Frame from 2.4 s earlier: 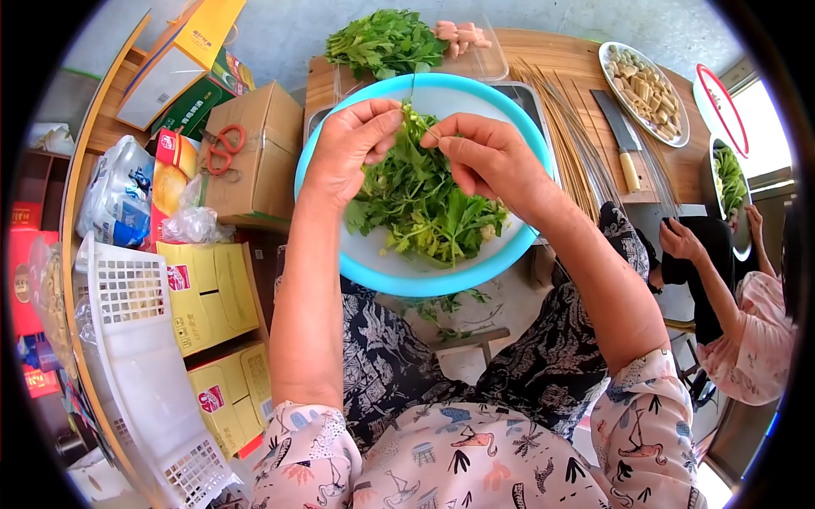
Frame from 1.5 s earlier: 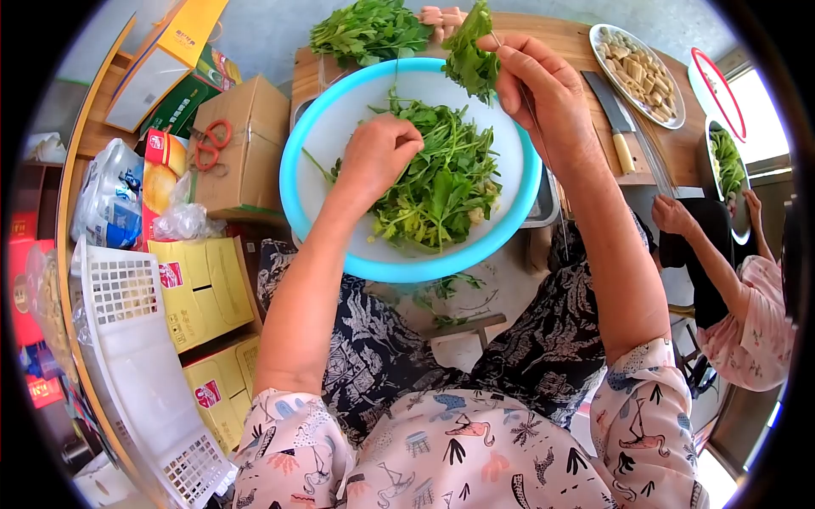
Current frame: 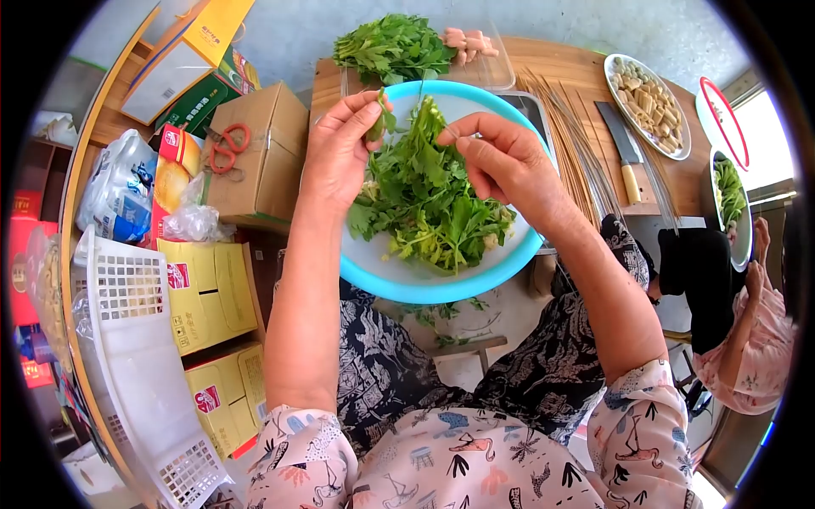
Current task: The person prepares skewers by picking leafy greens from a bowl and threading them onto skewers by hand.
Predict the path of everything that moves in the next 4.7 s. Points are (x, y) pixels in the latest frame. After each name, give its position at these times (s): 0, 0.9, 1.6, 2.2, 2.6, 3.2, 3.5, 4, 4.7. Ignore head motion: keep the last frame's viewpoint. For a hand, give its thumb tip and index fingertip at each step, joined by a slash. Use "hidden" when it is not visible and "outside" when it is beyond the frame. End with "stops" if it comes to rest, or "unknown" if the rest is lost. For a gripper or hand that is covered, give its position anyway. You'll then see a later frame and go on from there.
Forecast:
metal skewer threaded with leafy greens: (427, 136) hidden (415, 147) hidden hidden hidden (413, 150) (418, 141) (496, 90)
small leafy celery sprig: (382, 117) (388, 121) (384, 122) (383, 122) (384, 122) (384, 124) (382, 127) (401, 127) hidden
left hand: (370, 104)/(377, 95) (379, 107)/(386, 101) (381, 111)/(382, 102) (380, 110)/(382, 101) (381, 112)/(384, 102) (382, 115)/(385, 105) (381, 117)/(385, 107) (398, 120)/(403, 109) (460, 185)/(471, 177)

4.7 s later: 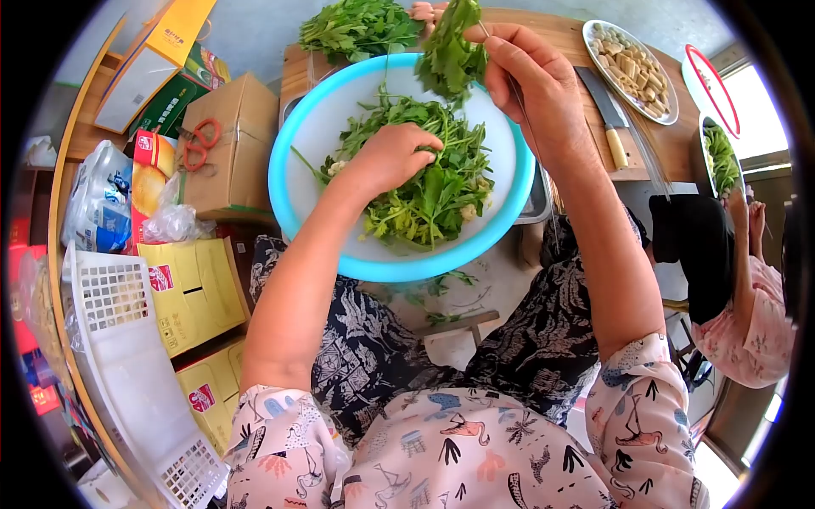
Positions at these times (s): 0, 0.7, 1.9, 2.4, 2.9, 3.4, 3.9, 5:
metal skewer threaded with leafy greens: (452, 50) (464, 55) (390, 103) (374, 116) (373, 117) (373, 118) (376, 116) hidden
small leafy celery sprig: hidden (397, 120) (327, 99) (331, 101) (336, 104) (339, 106) (357, 106) hidden
left hand: (431, 156)/(442, 146) (384, 128)/(392, 115) (330, 82)/(333, 75) unknown
right hand: (495, 42)/(466, 35) (507, 46)/(479, 41) (427, 105)/(413, 113) (409, 119)/(397, 126) stops

